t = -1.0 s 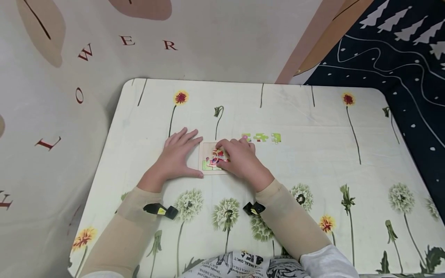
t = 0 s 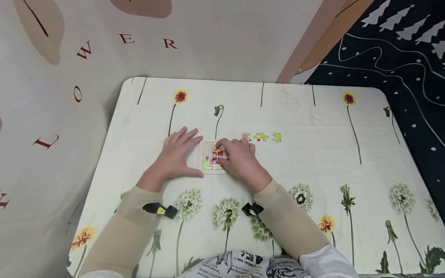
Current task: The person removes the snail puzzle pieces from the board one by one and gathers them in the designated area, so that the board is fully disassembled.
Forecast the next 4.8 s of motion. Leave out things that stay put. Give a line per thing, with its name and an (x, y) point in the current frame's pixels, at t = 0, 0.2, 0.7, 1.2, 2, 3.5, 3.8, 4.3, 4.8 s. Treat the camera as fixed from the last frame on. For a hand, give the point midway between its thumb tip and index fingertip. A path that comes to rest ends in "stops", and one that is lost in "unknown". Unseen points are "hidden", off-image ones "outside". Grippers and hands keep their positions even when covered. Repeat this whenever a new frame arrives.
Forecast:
red and yellow center puzzle piece: (218, 153) (218, 153) (217, 154) (217, 154) (217, 154) (256, 150) (261, 150) stops
right hand: (210, 154) (210, 154) (210, 155) (210, 156) (212, 153) (253, 146) (258, 147) stops

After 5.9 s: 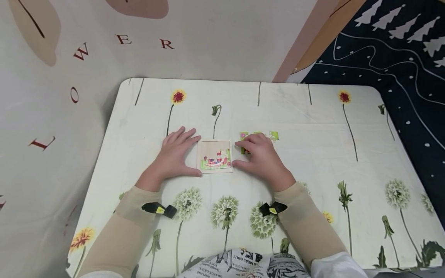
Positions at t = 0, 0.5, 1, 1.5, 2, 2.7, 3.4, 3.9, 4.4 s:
right hand: (228, 154) (217, 158) (215, 158) (215, 159) (216, 157) (215, 158) (219, 154) (218, 151) (223, 147)

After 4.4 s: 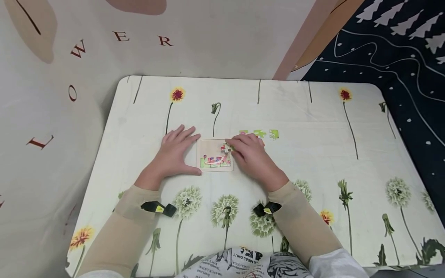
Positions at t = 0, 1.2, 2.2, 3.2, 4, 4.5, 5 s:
green and white edge puzzle piece with red tab: (227, 149) (257, 143) (274, 147) stops
right hand: (223, 146) (253, 140) (274, 143) (274, 142) (265, 142) (236, 150) (209, 160)

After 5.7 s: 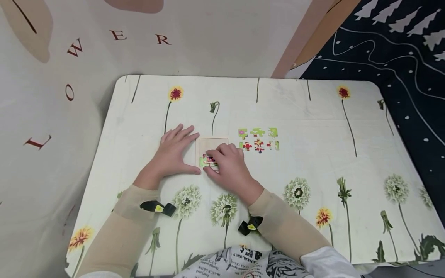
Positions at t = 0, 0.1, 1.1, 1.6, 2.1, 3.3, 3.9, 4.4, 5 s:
green corner puzzle piece with red spot: (204, 161) (204, 161) (204, 161) (204, 161) (202, 162) (236, 157) (246, 161) stops
right hand: (199, 161) (198, 160) (195, 161) (195, 161) (193, 162) (229, 158) (240, 162) stops

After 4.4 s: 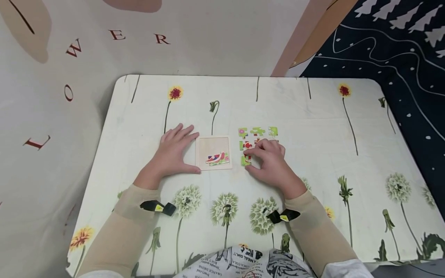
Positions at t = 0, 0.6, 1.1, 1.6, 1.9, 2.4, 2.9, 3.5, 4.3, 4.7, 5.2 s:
right hand: (239, 161) (240, 161) (228, 158) (212, 157) (211, 158) (209, 159) (208, 160) (209, 161) (209, 161) (209, 162) (206, 164)

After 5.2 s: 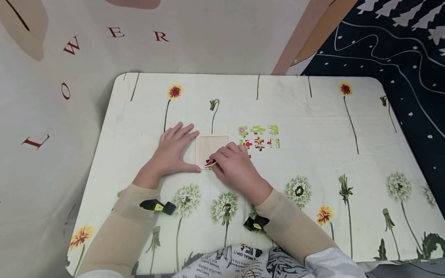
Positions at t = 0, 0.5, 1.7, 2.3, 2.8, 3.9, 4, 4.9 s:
purple and red striped edge puzzle piece: (211, 163) (210, 165) (245, 156) (260, 157) (262, 158) (265, 159) stops
right hand: (206, 163) (205, 164) (238, 157) (254, 158) (255, 159) (217, 156) (216, 156) (214, 158)

